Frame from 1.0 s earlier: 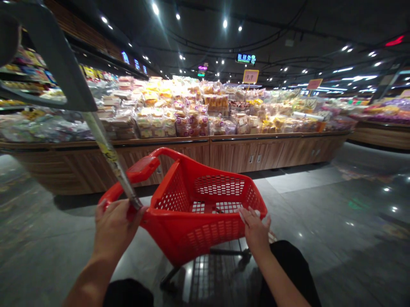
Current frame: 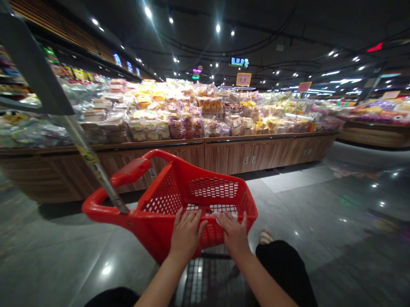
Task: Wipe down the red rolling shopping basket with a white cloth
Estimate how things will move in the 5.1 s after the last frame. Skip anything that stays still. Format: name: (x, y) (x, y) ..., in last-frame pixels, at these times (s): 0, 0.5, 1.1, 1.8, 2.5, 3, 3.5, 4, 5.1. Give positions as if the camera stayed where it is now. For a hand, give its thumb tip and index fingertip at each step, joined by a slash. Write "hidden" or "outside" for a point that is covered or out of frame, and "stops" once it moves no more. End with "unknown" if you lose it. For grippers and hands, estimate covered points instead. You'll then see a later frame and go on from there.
red rolling shopping basket: (191, 208) (188, 206) (185, 207) (180, 207) (174, 207) stops
white cloth: (225, 217) (229, 219) (231, 223) (239, 227) (230, 230) (228, 232) (227, 232) (226, 233) (235, 218)
left hand: (204, 221)/(203, 212) (194, 219)/(197, 216) (187, 221)/(191, 219) (181, 225)/(181, 220) (170, 226)/(171, 220) (219, 241)/(216, 236) (220, 241)/(216, 241) (217, 247)/(213, 245) (211, 263)/(204, 256)
right hand: (229, 224)/(216, 214) (232, 229)/(218, 217) (237, 233)/(222, 221) (246, 236)/(233, 228) (243, 248)/(227, 237) (240, 252)/(226, 238) (238, 253)/(225, 239) (239, 253)/(225, 238) (242, 240)/(232, 222)

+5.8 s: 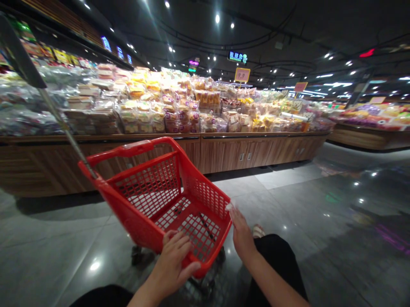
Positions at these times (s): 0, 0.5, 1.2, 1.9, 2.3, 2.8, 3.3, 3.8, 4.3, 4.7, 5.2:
red rolling shopping basket: (172, 205) (172, 206) (169, 209) (172, 208) (171, 209) (177, 210) (182, 209) (181, 211) (179, 210) stops
white cloth: (230, 207) (225, 208) (217, 222) (215, 221) (208, 208) (209, 208) (211, 209) (209, 204) (206, 203) (200, 225) (206, 214)
left hand: (198, 262)/(193, 252) (184, 263)/(179, 263) (169, 249)/(176, 244) (197, 251)/(197, 256) (192, 259)/(192, 266) (188, 271)/(187, 279) (186, 268)/(180, 274) (174, 268)/(165, 279) (165, 261)/(157, 275) (195, 259)/(194, 255) (194, 262)/(192, 272)
right hand: (238, 228)/(229, 209) (236, 227)/(225, 210) (228, 246)/(214, 228) (229, 244)/(214, 227) (218, 231)/(206, 216) (218, 231)/(207, 217) (223, 232)/(209, 219) (221, 228)/(206, 213) (217, 225)/(201, 212) (203, 256)/(192, 240) (215, 221)/(203, 211)

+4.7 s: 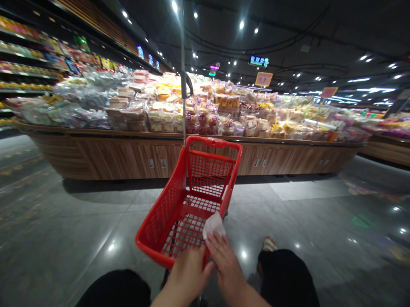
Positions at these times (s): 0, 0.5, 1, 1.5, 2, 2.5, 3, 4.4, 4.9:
red rolling shopping basket: (195, 206) (194, 206) (196, 208) (198, 208) (200, 208) (201, 209) (202, 209) (200, 216) (200, 217)
white cloth: (214, 226) (220, 217) (233, 195) (219, 223) (224, 219) (214, 231) (208, 243) (222, 218) (221, 218)
left hand: (208, 259)/(206, 255) (207, 262)/(204, 272) (201, 264)/(197, 275) (200, 267)/(195, 277) (197, 269)/(191, 280) (198, 269)/(192, 280) (197, 268)/(191, 280) (174, 275)/(167, 285) (189, 244)/(186, 248)
right hand: (215, 258)/(206, 240) (229, 225)/(218, 213) (240, 201)/(240, 204) (221, 233)/(216, 230) (223, 223)/(219, 218) (219, 240)/(209, 232) (215, 252)/(202, 241) (229, 227)/(217, 216) (225, 230)/(214, 217)

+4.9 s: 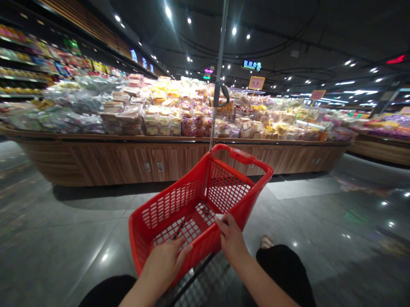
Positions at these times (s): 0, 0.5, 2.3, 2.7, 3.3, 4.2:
red rolling shopping basket: (199, 217) (198, 217) (186, 217) (184, 216) stops
white cloth: (219, 217) (242, 200) (259, 196) (254, 198) (243, 196) (263, 190)
left hand: (188, 244)/(185, 249) (196, 233)/(191, 241) (168, 238)/(165, 244) (168, 239)/(163, 237) (219, 213)/(213, 221) (216, 214)/(209, 221)
right hand: (223, 229)/(212, 217) (242, 211)/(234, 200) (262, 205)/(252, 194) (258, 208)/(247, 197) (249, 204)/(239, 196) (267, 198)/(254, 189)

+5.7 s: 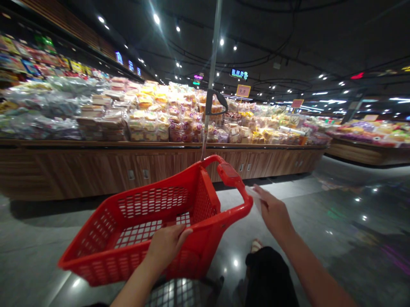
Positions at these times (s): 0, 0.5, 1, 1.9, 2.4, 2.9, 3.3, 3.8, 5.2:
red rolling shopping basket: (163, 222) (160, 223) (160, 223) (158, 220) (154, 223) (155, 223) (156, 223) (156, 223) (158, 220)
white cloth: (257, 196) (248, 204) (242, 200) (235, 194) (232, 211) (231, 210) (228, 200) (222, 194) (231, 194)
left hand: (189, 228)/(182, 239) (184, 231)/(176, 243) (181, 233)/(173, 244) (174, 235)/(171, 239) (228, 234)/(222, 226) (223, 237)/(214, 241) (222, 243)/(213, 241) (223, 243)/(212, 242) (215, 250)/(206, 251)
right hand: (263, 200)/(252, 188) (256, 213)/(243, 205) (248, 201)/(235, 206) (242, 200)/(229, 198) (246, 220)/(232, 218) (243, 215)/(229, 214) (239, 208)/(225, 203) (229, 200)/(217, 205) (243, 201)/(230, 198)

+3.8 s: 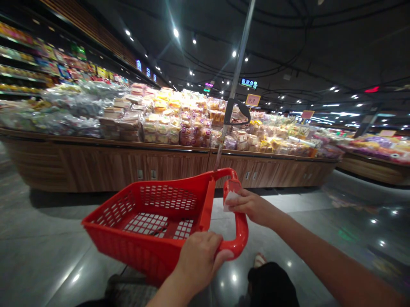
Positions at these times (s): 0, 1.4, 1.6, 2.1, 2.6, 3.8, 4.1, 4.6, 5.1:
red rolling shopping basket: (167, 223) (169, 221) (170, 221) (176, 222) (184, 218) (187, 214) (187, 214) (185, 212) (185, 210)
white cloth: (231, 200) (240, 202) (238, 207) (237, 216) (237, 211) (221, 212) (223, 198) (205, 209) (192, 215)
left hand: (231, 251)/(220, 249) (224, 257)/(213, 257) (223, 258)/(214, 256) (210, 270)/(205, 259) (197, 274)/(198, 256) (211, 262)/(213, 243) (201, 265)/(204, 244) (191, 265)/(193, 245) (178, 263)/(183, 243)
right hand: (238, 208)/(226, 211) (252, 210)/(239, 205) (251, 215)/(238, 210) (249, 226)/(235, 218) (250, 224)/(237, 213) (232, 218)/(214, 214) (229, 205)/(213, 205) (214, 209)/(198, 214) (202, 211)/(190, 219)

